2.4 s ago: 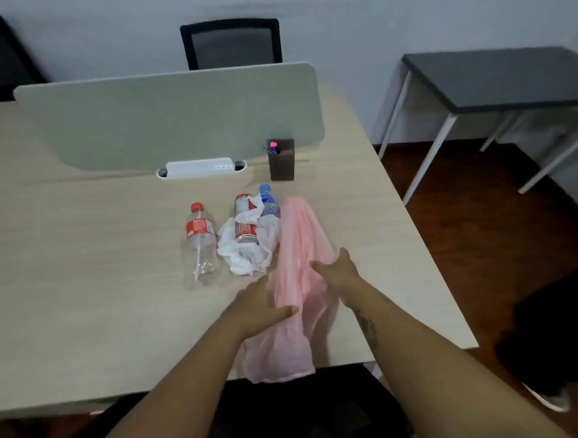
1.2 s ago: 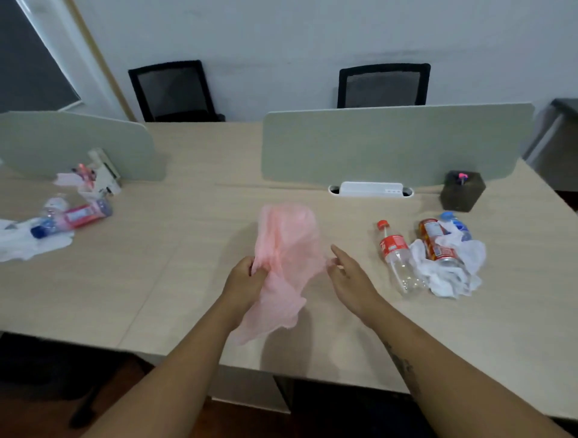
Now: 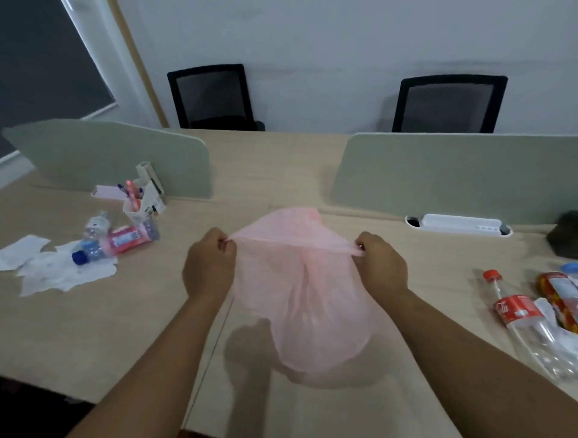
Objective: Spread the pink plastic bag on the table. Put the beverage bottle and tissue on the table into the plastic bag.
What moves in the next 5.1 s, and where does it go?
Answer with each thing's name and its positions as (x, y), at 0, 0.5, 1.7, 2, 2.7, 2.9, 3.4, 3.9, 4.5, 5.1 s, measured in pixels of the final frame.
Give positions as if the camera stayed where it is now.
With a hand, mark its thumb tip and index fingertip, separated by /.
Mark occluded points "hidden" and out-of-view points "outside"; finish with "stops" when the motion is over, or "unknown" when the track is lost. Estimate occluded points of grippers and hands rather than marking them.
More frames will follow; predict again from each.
pink plastic bag: (305, 284) (268, 237) (297, 215) (320, 230) (380, 267) (386, 268) (420, 267) (422, 263) (413, 252) (403, 244)
clear Coca-Cola bottle with red cap: (526, 321) (526, 321) (526, 321) (526, 321) (515, 327) (447, 314) (403, 293) stops
red drink can: (562, 296) (562, 296) (562, 296) (562, 296) (562, 296) (562, 296) (562, 296) (542, 305) hidden hidden
large crumpled white tissue: (560, 330) (560, 330) (560, 330) (560, 330) (560, 330) (560, 330) (560, 330) (530, 314) (432, 316) (452, 307)
left hand: (226, 242)/(225, 248) (238, 194)/(241, 193) (245, 163)/(245, 171) (297, 182)/(283, 183) (377, 234)/(376, 238) (393, 234)/(395, 238) (420, 238)/(433, 244) (422, 238)/(439, 241) (425, 223)/(434, 231) (449, 237)/(449, 244)
right hand: (356, 256)/(357, 252) (328, 215)/(327, 214) (382, 223)/(377, 224) (396, 229)/(396, 233) (510, 364)/(553, 343) (455, 356)/(475, 321) (460, 292)/(477, 280) (530, 330)/(547, 299) (390, 269)/(397, 244) outside

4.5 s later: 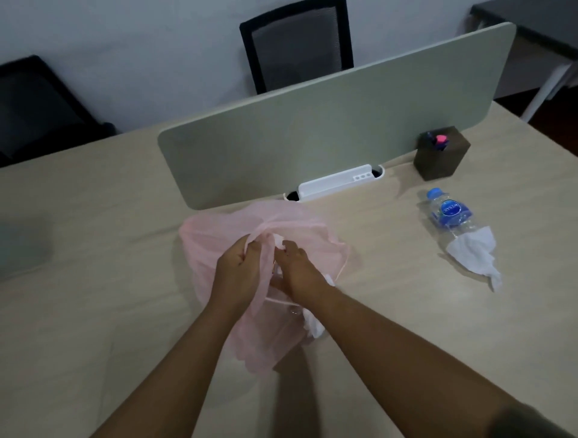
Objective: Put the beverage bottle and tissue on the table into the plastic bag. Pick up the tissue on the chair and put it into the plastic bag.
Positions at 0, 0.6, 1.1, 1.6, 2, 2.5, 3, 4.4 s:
pink plastic bag: (257, 271) (255, 256) (265, 276) (262, 270) (271, 256) (261, 268) (254, 257) (262, 317)
clear Coca-Cola bottle with red cap: (282, 309) (282, 309) (282, 309) (282, 309) (282, 309) (282, 309) (262, 293) hidden
small water bottle with blue label: (451, 213) (451, 213) (451, 213) (451, 213) (461, 207) (304, 247) (264, 233) hidden
large crumpled white tissue: (314, 318) (325, 306) (313, 297) (302, 273) (302, 273) (302, 273) (286, 272) hidden
white tissue: (476, 253) (491, 248) (433, 245) (376, 242) (331, 240) (319, 238) (306, 237) hidden
left hand: (260, 230)/(275, 234) (301, 227)/(308, 230) (265, 240)/(281, 245) (266, 228)/(281, 230) (286, 219)/(296, 222) (256, 223)/(269, 221) (172, 204)/(187, 215) (288, 413)/(294, 365)
right hand: (267, 275)/(267, 241) (454, 273)/(464, 252) (320, 334)/(327, 320) (331, 250)/(334, 235) (462, 229)/(481, 200) (306, 273)/(312, 234) (329, 206)/(322, 216) outside

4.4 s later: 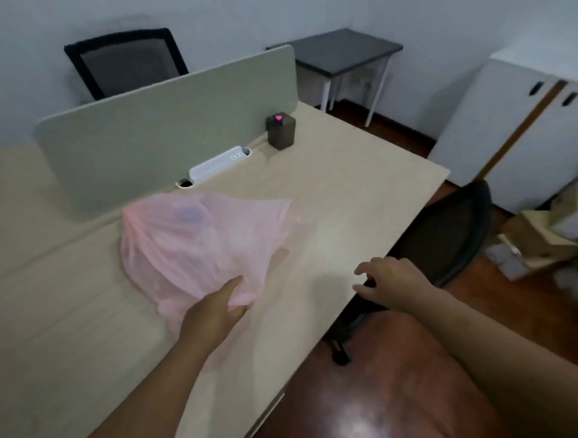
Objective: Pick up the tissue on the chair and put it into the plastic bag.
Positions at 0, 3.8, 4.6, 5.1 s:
pink plastic bag: (203, 248) (321, 216) (310, 233) (285, 220)
black mesh office chair: (424, 257) (455, 290) stops
crumpled white tissue: hidden (427, 337) (349, 225) (279, 236)
left hand: (250, 302)/(241, 275) (342, 235)/(332, 230) (310, 210)/(305, 206) (256, 187)/(259, 202)
right hand: (353, 284)/(354, 270) (422, 340)/(420, 334) (356, 241)/(353, 223) (288, 247)/(275, 232)

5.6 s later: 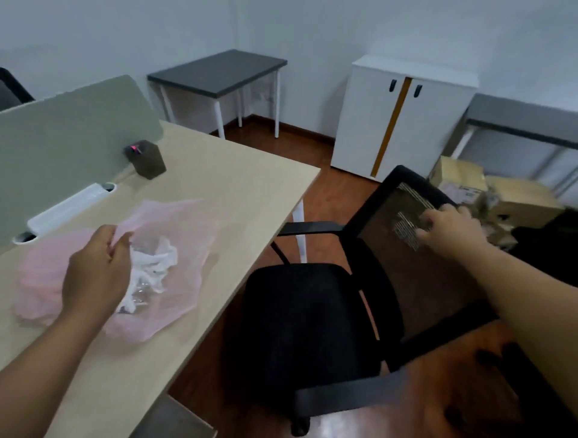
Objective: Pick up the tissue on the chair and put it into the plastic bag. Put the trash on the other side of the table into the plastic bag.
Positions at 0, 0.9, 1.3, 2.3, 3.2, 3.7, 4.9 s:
pink plastic bag: (131, 266) (163, 279) (140, 277) (8, 340) outside outside outside
black mesh office chair: (366, 303) (339, 278) (303, 264) hidden hidden hidden hidden
crumpled white tissue: (149, 266) (149, 266) (149, 266) (67, 324) outside outside hidden
left hand: (124, 235)/(123, 243) (148, 259)/(146, 267) (105, 258)/(105, 274) outside unknown
right hand: (416, 230)/(423, 218) (410, 248)/(422, 222) (322, 261)/(351, 236) (59, 266)/(62, 271) outside outside outside

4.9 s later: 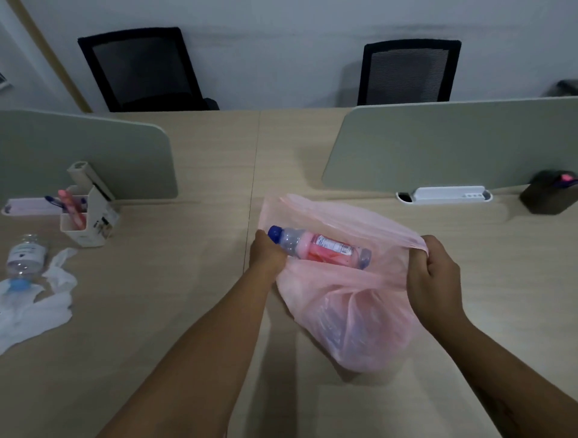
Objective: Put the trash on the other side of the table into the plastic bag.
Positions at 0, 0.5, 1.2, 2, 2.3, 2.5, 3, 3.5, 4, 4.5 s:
pink plastic bag: (343, 289) (265, 297) (141, 302) (170, 297) (167, 296) (176, 295) (175, 296) (175, 296) (176, 298) (162, 298)
pink-label bottle with dark blue cap: (321, 247) (257, 247) hidden hidden hidden hidden hidden hidden hidden hidden
bunch of white tissues: (32, 314) (32, 314) (37, 314) (132, 279) (102, 271) stops
crumpled paper and tissue scrap: (60, 269) (60, 269) (60, 269) (60, 269) (77, 260) (60, 259) outside stops
small water bottle with white label: (25, 260) (25, 260) (25, 260) (25, 260) (25, 260) (25, 260) (25, 260) (52, 253) (130, 272) (115, 267)
left hand: (279, 252)/(269, 235) (154, 287)/(164, 273) (43, 314)/outside (137, 249)/(150, 254) (116, 276)/(102, 253) (110, 270)/(110, 273) (115, 247)/(122, 246) (66, 269)/(38, 260) (123, 286)/(127, 266) (20, 299)/outside
right hand: (420, 250)/(408, 258) (310, 215)/(299, 213) (108, 212)/(96, 216) (182, 206)/(189, 209) (181, 213)/(186, 217) (195, 211)/(201, 217) (200, 206)/(200, 213) (188, 208)/(192, 214) (185, 206)/(189, 214) (143, 229)/(149, 238)

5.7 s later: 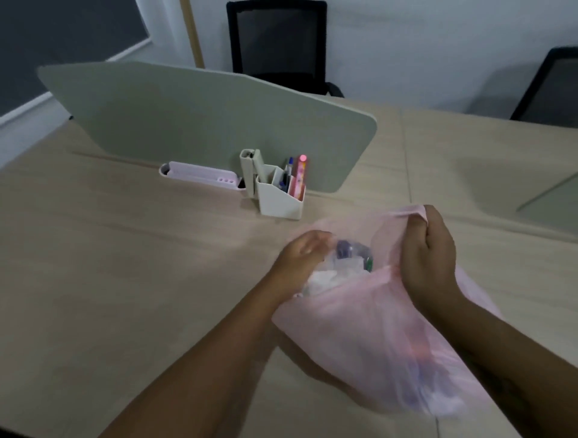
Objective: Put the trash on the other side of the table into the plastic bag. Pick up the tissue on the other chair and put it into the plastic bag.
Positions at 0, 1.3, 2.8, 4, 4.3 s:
pink plastic bag: (384, 321) (388, 310) (223, 337) (191, 324) (188, 346)
flat white tissue: (327, 280) (424, 356) hidden hidden hidden
crumpled white tissue: hidden hidden outside outside (65, 437)
left hand: (334, 242)/(335, 244) (240, 277)/(239, 304) outside outside outside
right hand: (420, 216)/(399, 225) (523, 233)/(498, 223) (195, 435)/(171, 405) (169, 391)/(155, 377) (185, 339)/(173, 341)

